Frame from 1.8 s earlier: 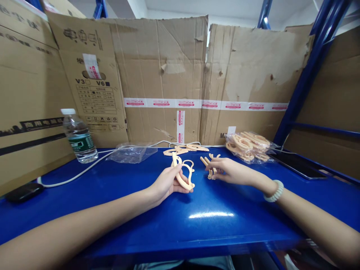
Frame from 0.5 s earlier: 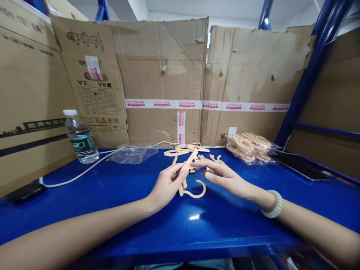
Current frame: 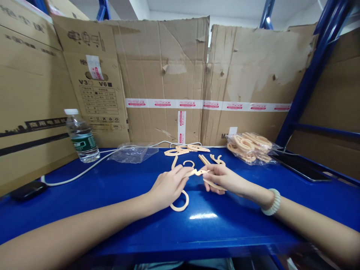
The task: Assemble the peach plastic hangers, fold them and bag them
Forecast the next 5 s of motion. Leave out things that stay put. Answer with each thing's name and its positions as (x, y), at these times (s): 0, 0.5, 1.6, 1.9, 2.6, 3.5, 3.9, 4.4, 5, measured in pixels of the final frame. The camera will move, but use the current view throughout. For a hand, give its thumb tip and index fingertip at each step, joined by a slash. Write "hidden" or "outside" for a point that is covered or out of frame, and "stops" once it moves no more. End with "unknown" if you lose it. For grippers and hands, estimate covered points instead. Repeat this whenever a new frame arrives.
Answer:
peach plastic hanger body: (188, 174) (192, 181) (171, 187) (174, 189) (184, 183) (189, 189) (180, 183) (172, 160) (176, 169)
peach plastic hanger hook: (183, 205) (179, 204) (178, 189) (188, 189) (189, 172) (195, 188) (197, 195) (209, 169) (193, 170)
peach hanger end piece: (214, 184) (219, 197) (219, 154) (221, 161) stops
left hand: (187, 176)/(195, 170) (182, 182)/(183, 186) (188, 165)/(186, 176) (181, 167)/(184, 170) (181, 164)/(182, 166) (197, 190)/(193, 188) (190, 194)/(189, 198) (181, 177)/(186, 184) (174, 175)/(180, 176)
right hand: (200, 173)/(201, 174) (197, 182)/(200, 194) (220, 147)/(219, 155) (222, 158)/(216, 161) (199, 200)/(193, 193) (199, 193)/(201, 188) (195, 204)/(200, 197) (202, 173)/(205, 173) (194, 172)/(192, 171)

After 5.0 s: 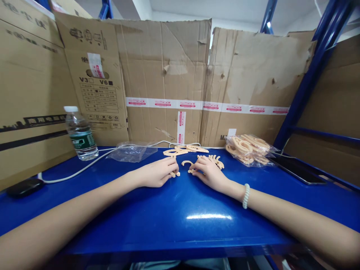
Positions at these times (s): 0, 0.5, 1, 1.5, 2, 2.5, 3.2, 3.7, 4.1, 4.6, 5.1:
peach folding plastic hanger: (174, 151) (174, 151) (174, 151) (174, 151) (174, 151) (174, 151) (180, 149) (180, 148) (189, 147) (203, 173) (190, 170)
left hand: (173, 175)/(178, 176) (180, 176)/(179, 177) (175, 165)/(178, 160) (169, 162)/(174, 157) (168, 162)/(173, 158) (168, 162)/(173, 159) (177, 152)/(177, 149) (176, 153)/(177, 149) (180, 153)/(184, 150) (192, 182)/(192, 160) (187, 169)/(191, 176)
right hand: (192, 172)/(190, 172) (196, 173)/(190, 170) (196, 172)/(191, 169) (211, 161)/(208, 163) (225, 172)/(213, 164) (226, 171)/(214, 166) (219, 161)/(213, 160) (218, 161)/(213, 162) (211, 158)/(208, 152) (200, 169)/(198, 179) (199, 174)/(201, 178)

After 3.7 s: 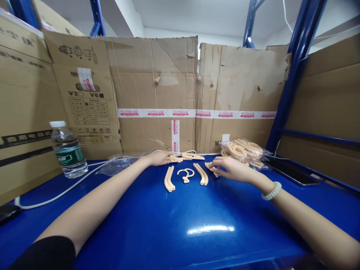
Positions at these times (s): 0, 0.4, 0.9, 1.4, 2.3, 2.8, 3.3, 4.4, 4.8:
peach folding plastic hanger: (174, 159) (180, 161) (192, 195) (181, 192) (174, 187) (178, 209) (171, 224) (170, 218) (169, 211)
peach hanger end piece: hidden hidden hidden hidden (214, 154) (209, 169) (208, 184) (224, 164) (218, 162)
left hand: (171, 162)/(172, 158) (175, 163)/(179, 159) (188, 194)/(187, 171) (182, 181)/(187, 188) (176, 174)/(175, 180) (193, 194)/(185, 199) (191, 196)/(190, 210) (192, 191)/(193, 205) (187, 188)/(190, 189)
right hand: (214, 169)/(209, 170) (206, 166)/(203, 160) (195, 181)/(194, 191) (194, 187)/(197, 189) (206, 165)/(208, 170) (198, 185)/(201, 181) (194, 191)/(193, 196) (213, 166)/(204, 169) (222, 165)/(217, 162)

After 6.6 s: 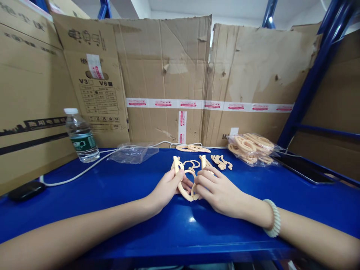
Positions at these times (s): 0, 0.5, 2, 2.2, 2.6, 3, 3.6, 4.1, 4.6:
peach folding plastic hanger: (183, 184) (181, 181) (180, 180) (180, 180) (180, 179) (185, 177) (186, 174) (190, 176) (191, 184)
peach curved hanger arm: (203, 165) (215, 165) (214, 165) (214, 165) (211, 166) stops
peach hanger end piece: hidden hidden hidden hidden hidden (186, 163) (192, 166) (209, 178) (223, 201)
left hand: (189, 167)/(188, 176) (185, 164)/(183, 176) (183, 164)/(181, 177) (183, 168)/(182, 175) (186, 179)/(182, 175) (193, 174)/(191, 177) (192, 174)/(195, 176) (187, 178)/(195, 171) (188, 184)/(182, 188)
right hand: (199, 190)/(194, 191) (202, 187)/(202, 194) (216, 172)/(214, 175) (218, 173)/(215, 177) (218, 174)/(214, 178) (206, 182)/(193, 175) (204, 183)/(193, 170) (201, 176)/(203, 181) (198, 184)/(201, 196)

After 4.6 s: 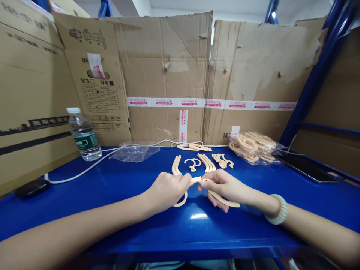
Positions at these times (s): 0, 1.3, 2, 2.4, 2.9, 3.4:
peach folding plastic hanger: (192, 181) (193, 182) (176, 190) (181, 187) (185, 183) (190, 184)
peach hanger end piece: (223, 199) (207, 183) (228, 156) (224, 159) (222, 158) hidden
left hand: (189, 182)/(183, 186) (193, 182)/(186, 188) (189, 170)/(191, 179) (184, 169)/(188, 172) (185, 167)/(186, 167) (197, 192)/(198, 184)
right hand: (199, 182)/(202, 193) (200, 182)/(212, 195) (224, 145)/(220, 150) (227, 158)/(218, 161) (199, 199)/(195, 191) (200, 194)/(203, 191)

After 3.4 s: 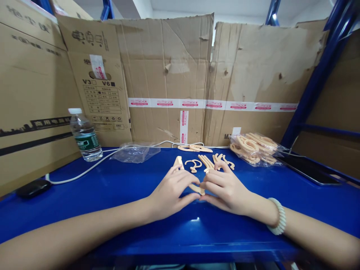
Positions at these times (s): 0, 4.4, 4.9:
peach folding plastic hanger: (191, 185) (171, 168) (171, 168)
left hand: (197, 193)/(199, 185) (195, 151)/(197, 148) (199, 152)/(200, 148)

